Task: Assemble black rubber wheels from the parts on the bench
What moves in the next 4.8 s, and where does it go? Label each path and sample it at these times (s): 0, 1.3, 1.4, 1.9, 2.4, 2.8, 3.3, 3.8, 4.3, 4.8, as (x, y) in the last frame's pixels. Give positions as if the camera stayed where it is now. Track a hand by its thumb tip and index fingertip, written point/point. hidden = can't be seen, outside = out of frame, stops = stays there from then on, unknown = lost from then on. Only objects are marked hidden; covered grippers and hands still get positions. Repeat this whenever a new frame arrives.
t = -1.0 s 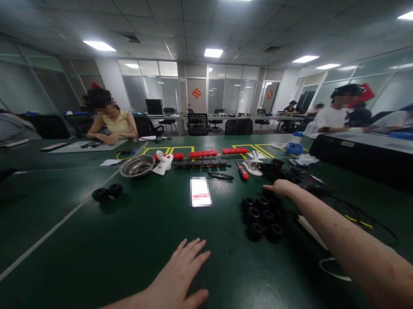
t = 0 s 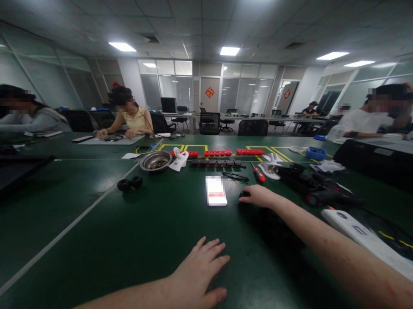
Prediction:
black rubber wheel assembly: (246, 196) (221, 219) (220, 219) (210, 251) (220, 230) (219, 228) (218, 226) (232, 219) (226, 221) (226, 221)
left hand: (226, 298)/(236, 258) (218, 213)/(217, 218) (213, 208)/(215, 217) (212, 232)/(205, 258) (147, 181)/(142, 173) (144, 182)/(140, 177) (166, 178)/(165, 177) (226, 209)/(229, 218) (228, 221)/(228, 215) (230, 221)/(228, 214)
right hand: (240, 201)/(242, 197) (217, 216)/(217, 220) (214, 219)/(216, 217) (207, 266)/(209, 247) (216, 232)/(216, 225) (214, 231)/(215, 227) (217, 226)/(218, 219) (229, 214)/(227, 216) (230, 212)/(224, 221) (228, 213)/(224, 220)

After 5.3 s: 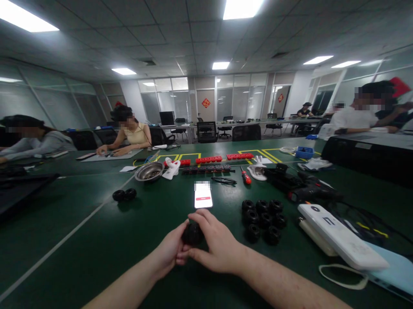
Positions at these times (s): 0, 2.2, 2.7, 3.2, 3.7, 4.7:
black rubber wheel assembly: (193, 233) (194, 238) (194, 237) (195, 232) (203, 218) (201, 218)
right hand: (192, 249)/(189, 215) (187, 249)/(187, 232) (188, 247)/(188, 232) (191, 232)/(193, 223) (205, 219)/(201, 210) (207, 211)/(209, 221)

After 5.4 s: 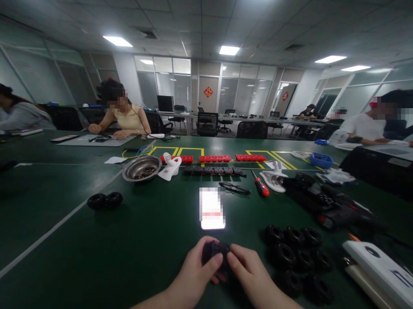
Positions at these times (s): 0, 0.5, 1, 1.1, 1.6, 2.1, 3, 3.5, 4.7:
left hand: (221, 250)/(218, 247) (220, 255)/(217, 246) (220, 252)/(213, 243) (220, 255)/(213, 242) (218, 251)/(214, 247) (214, 243)/(215, 244) (221, 257)/(216, 246) (218, 246)/(218, 248) (216, 257)/(217, 244)
right hand: (226, 251)/(231, 270) (225, 257)/(222, 255) (225, 269)/(220, 240) (225, 265)/(222, 240) (225, 277)/(221, 249) (226, 273)/(222, 247) (226, 274)/(220, 240) (224, 283)/(216, 251) (223, 279)/(222, 253)

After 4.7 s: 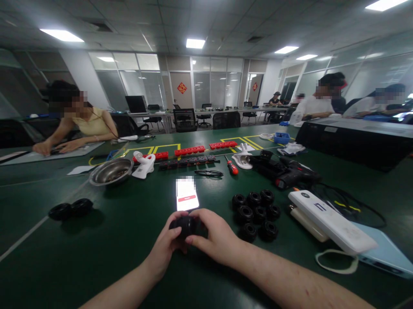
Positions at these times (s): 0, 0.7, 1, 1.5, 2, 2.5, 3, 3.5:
right hand: (189, 240)/(189, 221) (193, 238)/(185, 220) (190, 235)/(191, 221) (191, 229)/(190, 219) (190, 239)/(184, 215) (191, 240)/(180, 217) (192, 228)/(191, 224) (191, 243)/(183, 218)

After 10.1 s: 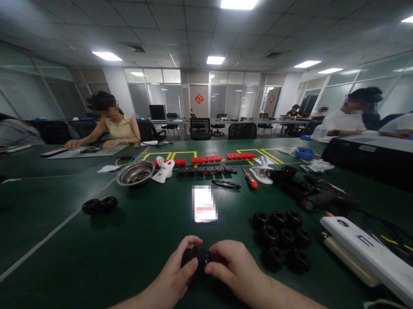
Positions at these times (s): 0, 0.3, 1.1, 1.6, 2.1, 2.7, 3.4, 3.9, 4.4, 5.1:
left hand: (198, 257)/(200, 245) (197, 248)/(198, 245) (197, 249)/(198, 246) (201, 260)/(196, 238) (200, 249)/(194, 237) (199, 245)/(194, 236) (200, 253)/(192, 227) (200, 259)/(194, 232) (198, 247)/(197, 234) (199, 251)/(195, 237)
right hand: (203, 268)/(209, 262) (208, 272)/(197, 247) (206, 277)/(199, 249) (203, 271)/(212, 269) (208, 268)/(206, 250) (208, 272)/(205, 252) (209, 276)/(202, 251) (205, 262)/(212, 266) (205, 284)/(201, 255) (210, 273)/(204, 248)

